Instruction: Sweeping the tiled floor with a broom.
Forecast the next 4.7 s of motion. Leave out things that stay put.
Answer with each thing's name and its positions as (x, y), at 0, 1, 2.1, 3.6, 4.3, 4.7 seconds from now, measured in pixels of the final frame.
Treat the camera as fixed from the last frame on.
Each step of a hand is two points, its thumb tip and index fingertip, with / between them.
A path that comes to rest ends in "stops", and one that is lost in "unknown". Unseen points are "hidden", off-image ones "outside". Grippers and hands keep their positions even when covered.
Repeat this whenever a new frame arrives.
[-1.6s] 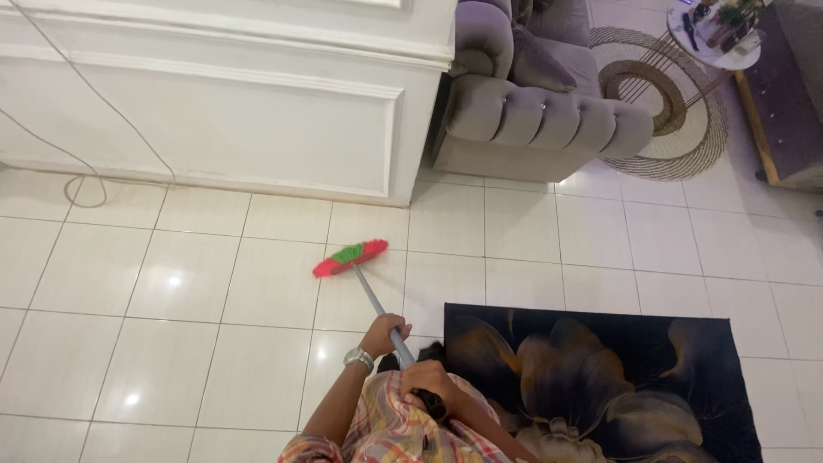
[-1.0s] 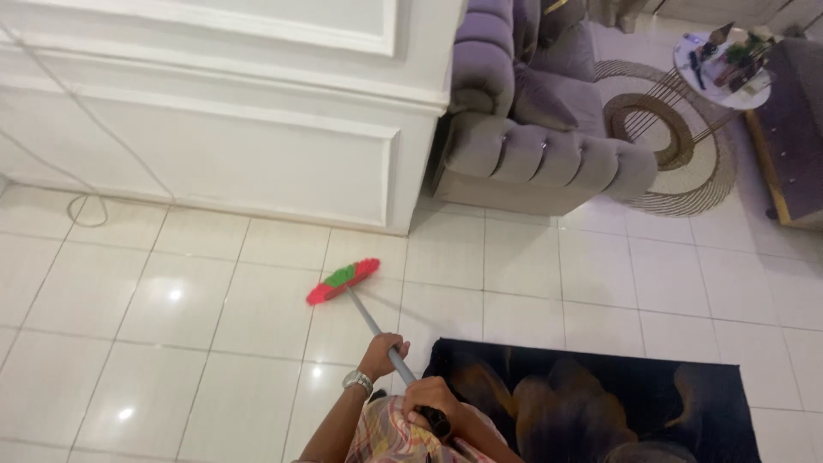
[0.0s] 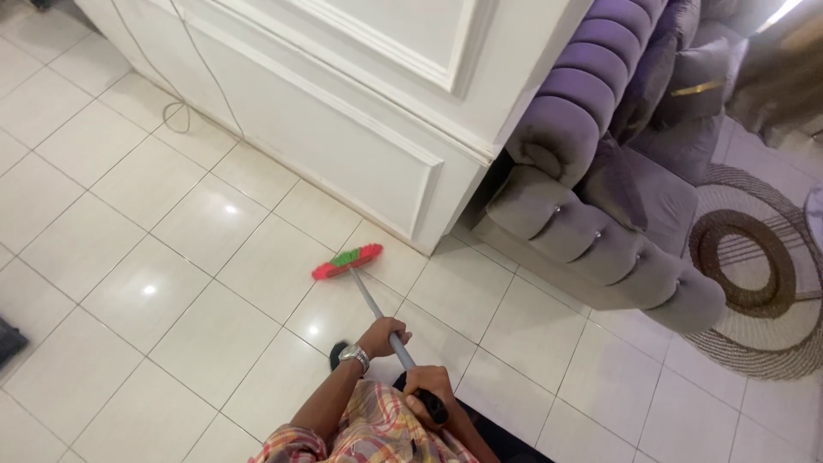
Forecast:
red and green broom with gray handle: (368, 296) (272, 251) (213, 205) (111, 156) (68, 119) (57, 85)
left hand: (409, 335)/(395, 339) (352, 262)/(341, 271) (290, 208)/(283, 222) (198, 168)/(192, 173) (153, 140)/(144, 157) (144, 113)/(135, 125)
right hand: (407, 398)/(411, 397) (329, 280)/(338, 281) (274, 196)/(279, 201) (151, 147)/(163, 155) (84, 136)/(92, 138) (78, 95)/(85, 98)

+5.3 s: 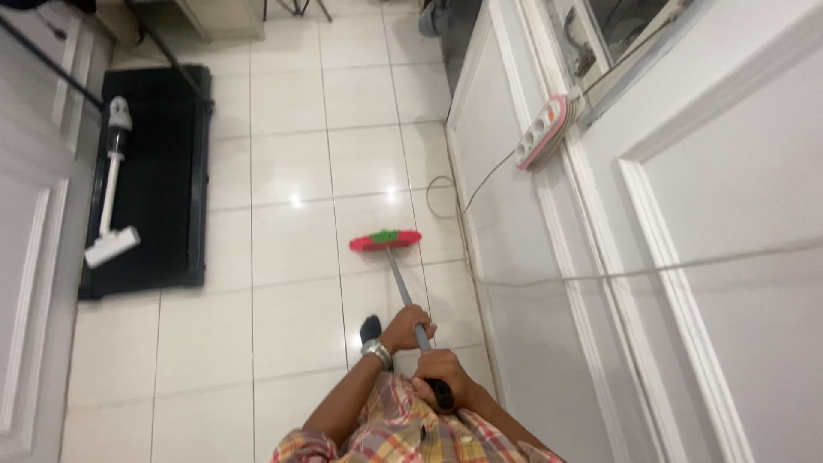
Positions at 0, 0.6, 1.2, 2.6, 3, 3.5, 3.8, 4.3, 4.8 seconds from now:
red and green broom with gray handle: (401, 283) (364, 221) (365, 156) (371, 44) (364, 28) outside outside outside outside
left hand: (434, 332)/(419, 336) (392, 276)/(378, 278) (389, 203)/(375, 206) (396, 98)/(383, 101) (387, 80)/(374, 82) (398, 31)/(385, 36) (416, 13)/(405, 19) outside/(409, 2) outside
right hand: (416, 382)/(424, 382) (353, 310)/(361, 313) (349, 208)/(356, 212) (367, 68)/(373, 73) (356, 49)/(361, 52) outside outside outside outside

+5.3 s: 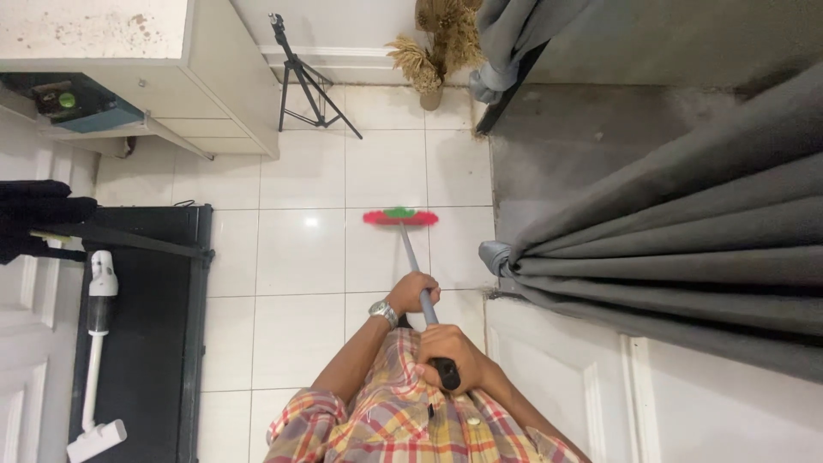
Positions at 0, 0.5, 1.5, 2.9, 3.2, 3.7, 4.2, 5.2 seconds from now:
red and green broom with gray handle: (411, 255) (400, 206) (386, 108) (199, 137) (184, 119) (169, 103) (158, 147) (135, 272)
left hand: (436, 292)/(430, 295) (434, 250)/(427, 252) (440, 142)/(431, 149) (279, 137)/(276, 153) (263, 111)/(262, 125) (245, 96)/(239, 96) (223, 123)/(221, 128) (178, 206)/(183, 214)
right hand: (419, 369)/(430, 367) (417, 288)/(428, 290) (464, 127)/(470, 129) (272, 112)/(276, 111) (245, 61)/(251, 63) outside (176, 26)/(182, 29) (103, 146)/(109, 146)

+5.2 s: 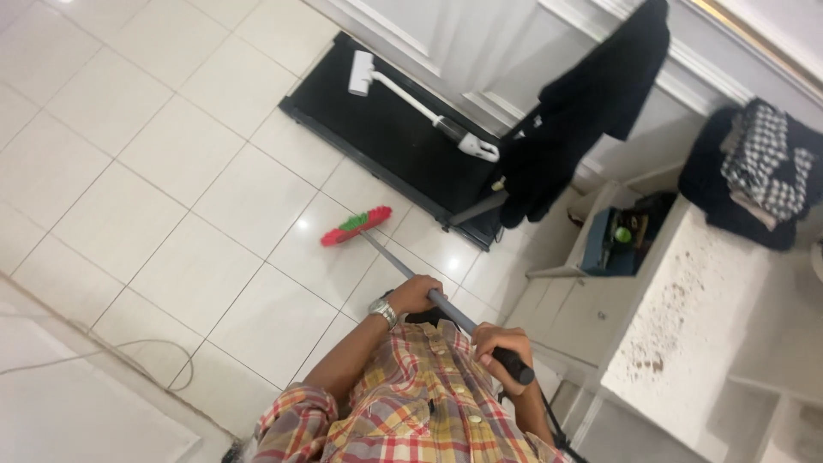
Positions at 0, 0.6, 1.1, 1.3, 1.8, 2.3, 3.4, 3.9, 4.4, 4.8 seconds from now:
red and green broom with gray handle: (392, 258) (352, 211) (339, 163) (322, 143) (261, 127) (168, 87) (106, 46) outside outside outside
left hand: (445, 299)/(437, 297) (410, 243)/(402, 245) (400, 194)/(389, 198) (384, 171)/(373, 175) (331, 162)/(321, 171) (269, 178)/(257, 155) (200, 95)/(193, 99) (174, 64)/(166, 69) (120, 37)/(112, 44) (115, 31)/(112, 34)
right hand: (483, 355)/(481, 358) (433, 271)/(435, 273) (411, 189)/(420, 201) (384, 162)/(393, 174) (316, 153)/(331, 164) (221, 122)/(250, 140) (113, 68)/(129, 79) (75, 19)/(95, 33) outside outside

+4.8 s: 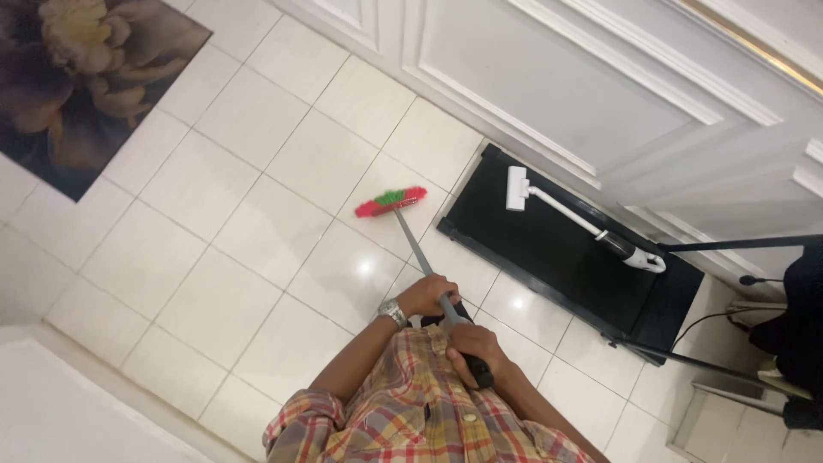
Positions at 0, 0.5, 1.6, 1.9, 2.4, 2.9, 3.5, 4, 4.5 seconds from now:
red and green broom with gray handle: (414, 246) (432, 192) (434, 75) (400, 38) (346, 17) outside outside outside outside
left hand: (458, 305)/(451, 304) (468, 249)/(462, 248) (476, 142)/(475, 139) (447, 108)/(447, 106) (399, 89)/(397, 87) (402, 25)/(400, 23) outside outside outside
right hand: (452, 346)/(456, 356) (472, 267)/(476, 281) (495, 96)/(497, 110) (448, 46)/(456, 66) (390, 45)/(397, 51) outside outside outside outside

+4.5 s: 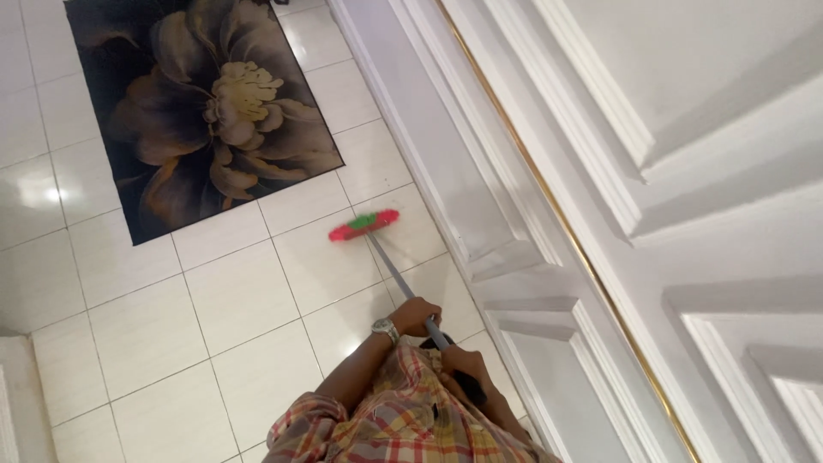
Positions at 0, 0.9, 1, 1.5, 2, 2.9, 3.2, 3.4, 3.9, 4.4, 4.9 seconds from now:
red and green broom with gray handle: (392, 269) (371, 181) (369, 171) (340, 154) (298, 141) (207, 128) (197, 122) (189, 112) (173, 105) (171, 109) (119, 128)
left hand: (435, 327)/(433, 324) (428, 222)/(424, 218) (426, 212)/(424, 205) (400, 181)/(396, 178) (369, 159)/(364, 158) (286, 132)/(280, 126) (268, 118)/(264, 118) (259, 108)/(253, 101) (242, 97)/(237, 98) (244, 105)/(240, 101) (197, 115)/(190, 111)
right hand: (439, 373)/(451, 372) (441, 219)/(448, 220) (443, 203)/(450, 203) (420, 155)/(424, 161) (380, 125)/(385, 132) (273, 95)/(280, 97) (254, 78)/(260, 80) (240, 45)/(250, 52) (234, 40)/(238, 40) (219, 24)/(230, 29) (160, 44)/(173, 49)

